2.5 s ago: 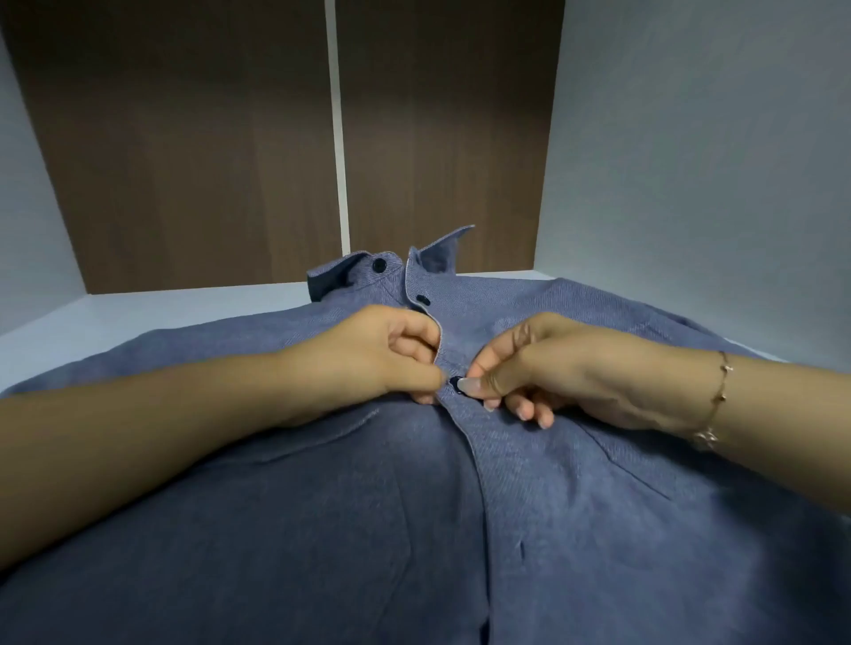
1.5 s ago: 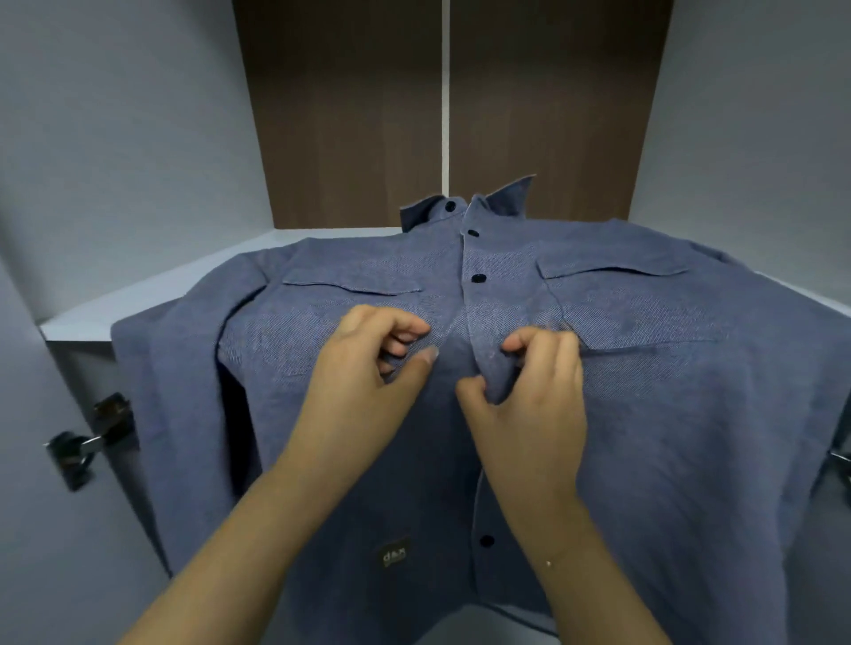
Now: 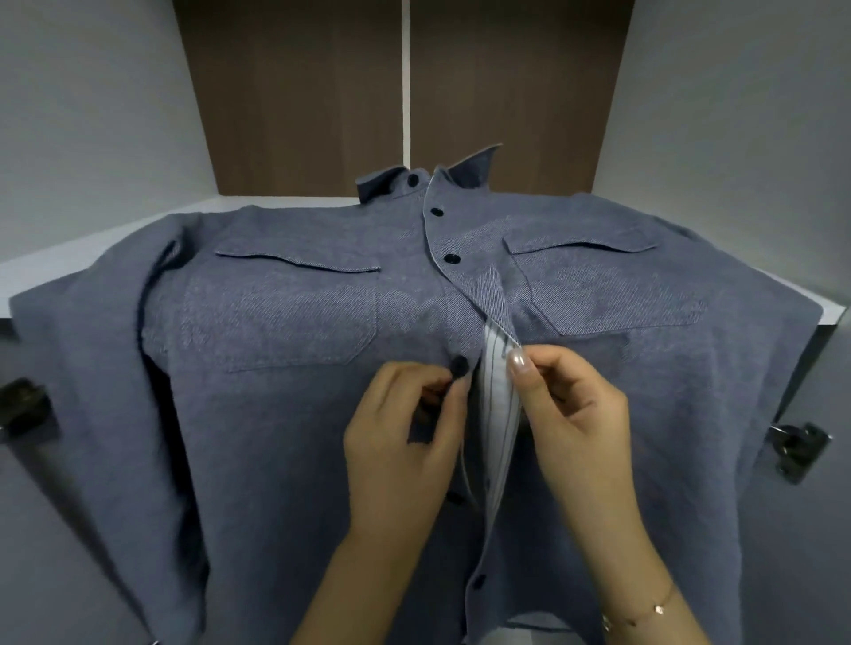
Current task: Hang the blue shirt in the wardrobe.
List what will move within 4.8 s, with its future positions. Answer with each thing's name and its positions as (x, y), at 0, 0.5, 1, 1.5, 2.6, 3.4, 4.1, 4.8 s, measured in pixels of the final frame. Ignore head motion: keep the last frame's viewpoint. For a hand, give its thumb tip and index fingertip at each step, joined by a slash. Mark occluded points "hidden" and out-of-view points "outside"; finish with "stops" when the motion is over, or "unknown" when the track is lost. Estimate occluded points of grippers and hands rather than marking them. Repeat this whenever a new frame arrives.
blue button-up shirt: (459, 366) (467, 364) (455, 353) (444, 352) (449, 358) (445, 383) (446, 384) (441, 399)
left hand: (457, 377)/(451, 381) (478, 358)/(477, 373) (473, 359)/(482, 360) (458, 349)/(481, 364) (460, 362)/(467, 385) (441, 502)/(441, 498) (447, 498)/(434, 481) (453, 553)/(451, 541)
right hand: (511, 356)/(502, 366) (522, 364)/(505, 360) (485, 367)/(476, 356) (470, 375)/(477, 363) (475, 360)/(463, 364) (501, 500)/(492, 505) (530, 534)/(512, 533) (480, 573)/(480, 568)

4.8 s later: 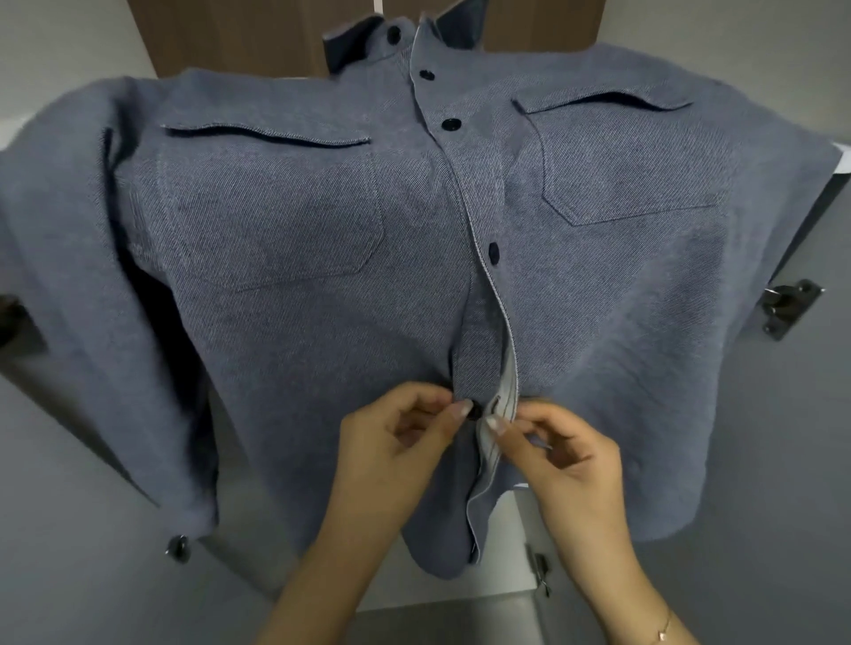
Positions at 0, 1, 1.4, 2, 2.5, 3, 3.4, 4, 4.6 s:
blue button-up shirt: (445, 273) (444, 267) (447, 266) (450, 272) (442, 270) (373, 247) (373, 247) (406, 155) (355, 82)
blue hanger: hidden hidden hidden hidden hidden hidden hidden (377, 76) outside
left hand: (467, 411)/(462, 405) (451, 382)/(472, 400) (470, 396)/(476, 403) (461, 385)/(469, 401) (462, 407)/(450, 400) (354, 129)/(361, 117) outside (377, 78)/(339, 100) outside
right hand: (492, 427)/(491, 423) (466, 405)/(481, 411) (473, 409)/(482, 412) (475, 394)/(481, 398) (470, 401)/(472, 415) (470, 125)/(461, 134) outside (428, 95)/(420, 73) outside

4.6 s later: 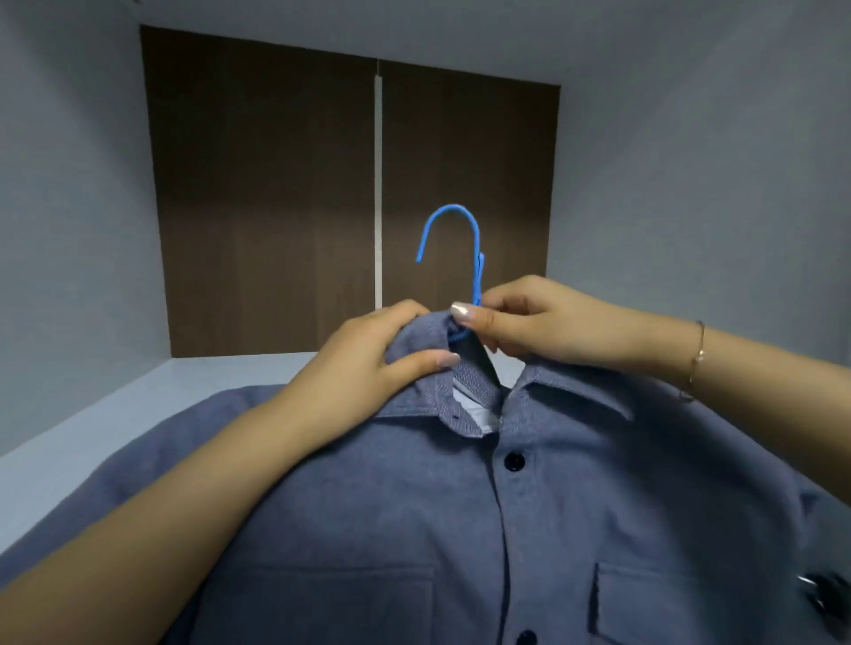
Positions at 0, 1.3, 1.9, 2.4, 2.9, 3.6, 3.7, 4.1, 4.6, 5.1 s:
blue button-up shirt: (479, 519) outside outside outside outside outside outside outside stops
blue hanger: (476, 306) outside outside outside outside (613, 540) stops
pale pink hanger: hidden outside outside (609, 642) (533, 591) (535, 608) (538, 606) (523, 608) outside outside
purple hanger: hidden outside outside outside (544, 613) (549, 639) (556, 638) (541, 628) outside outside
left hand: (465, 357)/(443, 336) outside outside outside/(579, 617) (562, 587)/(534, 583) (540, 611)/(556, 613) (551, 621)/(564, 621) outside/(524, 638) unknown
right hand: (454, 308)/(492, 351) outside outside outside outside (645, 599)/(658, 609) (657, 617)/(661, 610) outside unknown

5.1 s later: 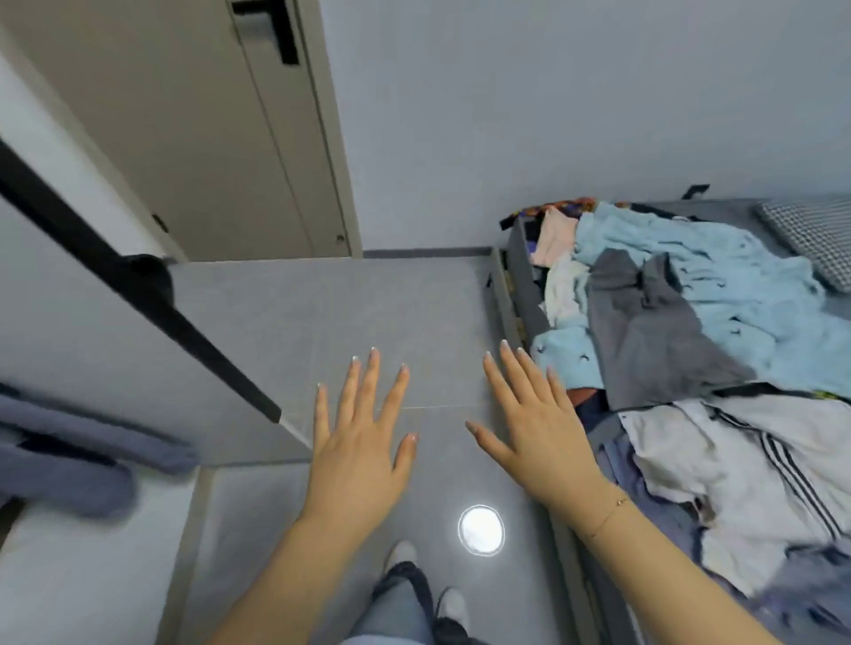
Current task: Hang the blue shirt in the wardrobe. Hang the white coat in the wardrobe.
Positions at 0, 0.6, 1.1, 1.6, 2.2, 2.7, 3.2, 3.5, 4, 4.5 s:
white coat with black stripes: (745, 472) (745, 472) (766, 470) (749, 463) (747, 461) (688, 406) (500, 436) (414, 439) (211, 509) (149, 557)
left hand: (413, 435)/(400, 365) (743, 449)/(764, 407) (774, 459)/(765, 433) (780, 440)/(747, 445) (747, 443)/(758, 431) (687, 434)/(692, 457) (328, 399)/(321, 381) (285, 482)/(292, 469) (99, 409)/(107, 424) outside
right hand: (468, 416)/(489, 348) (823, 504)/outside (829, 503)/outside (741, 515)/(731, 510) (831, 424)/(796, 447) (712, 388)/(707, 377) (545, 361)/(542, 365) (399, 362)/(403, 344) (201, 363)/(162, 364) (8, 422)/outside

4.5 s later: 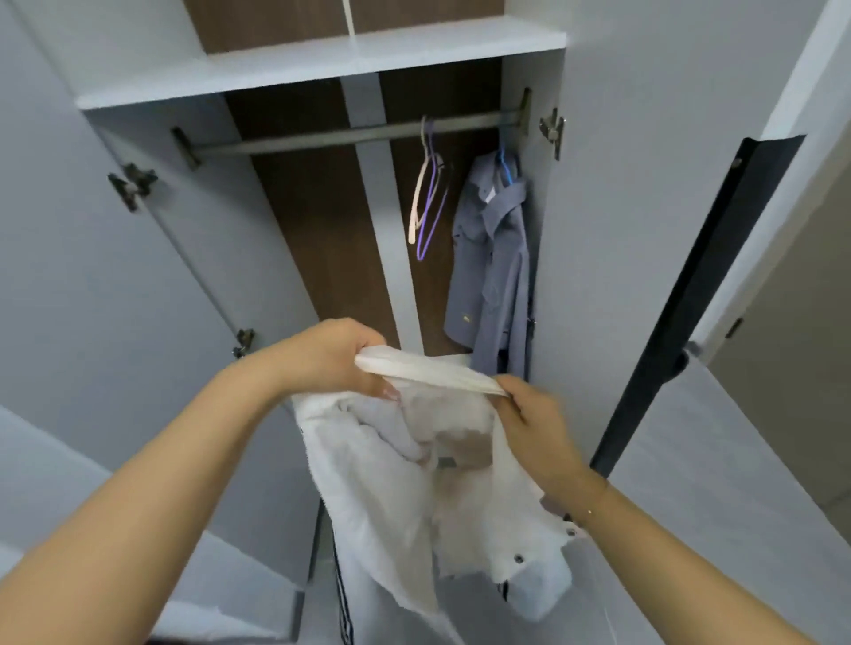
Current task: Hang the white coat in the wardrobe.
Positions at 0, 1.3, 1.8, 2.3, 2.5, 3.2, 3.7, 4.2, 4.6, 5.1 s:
purple hanger: (432, 199) (432, 199) (450, 188) (448, 222) (441, 261) (353, 303) (333, 257) (295, 209) (234, 225) (274, 268)
white coat with black stripes: (425, 492) (291, 283) (319, 252) (322, 290) (321, 313) (289, 309) (299, 292) (291, 289) (263, 314) (299, 320)
left hand: (399, 395)/(381, 383) (300, 195)/(311, 218) (284, 182)/(298, 196) (290, 200)/(296, 217) (289, 208)/(295, 226) (290, 239)/(284, 247) (303, 234)/(293, 228) (270, 190)/(267, 198) (203, 205)/(201, 222) (248, 246)/(241, 251)
right hand: (493, 392)/(478, 391) (423, 178)/(426, 176) (431, 152)/(432, 161) (439, 199)/(432, 212) (435, 242)/(428, 244) (347, 284)/(349, 297) (320, 233)/(319, 245) (314, 318)/(339, 299) (354, 315)/(366, 325) (381, 210)/(387, 222)

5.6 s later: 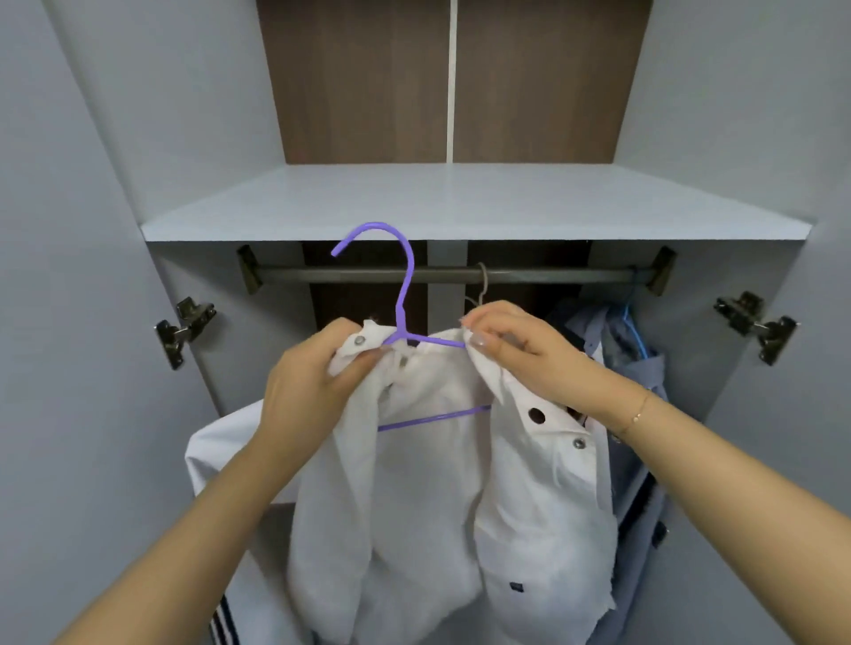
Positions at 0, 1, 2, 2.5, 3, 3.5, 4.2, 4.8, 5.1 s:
purple hanger: (410, 366) outside (437, 135) (427, 156) stops
white coat with black stripes: (425, 499) (457, 117) (452, 252) (449, 275) (449, 275) (438, 280) (441, 283) stops
left hand: (379, 347)/(372, 354) outside (419, 120)/(420, 83) (383, 321)/(384, 269) (374, 351)/(385, 358) (367, 369)/(373, 363) (401, 381)/(410, 374) (414, 383)/(421, 378) (426, 396)/(433, 394)
right hand: (472, 338)/(464, 353) outside (465, 121)/(457, 91) (452, 314)/(450, 267) (420, 441)/(459, 423) (481, 394)/(479, 395) (450, 397)/(455, 372) (449, 397)/(460, 394) (453, 388)/(466, 384)

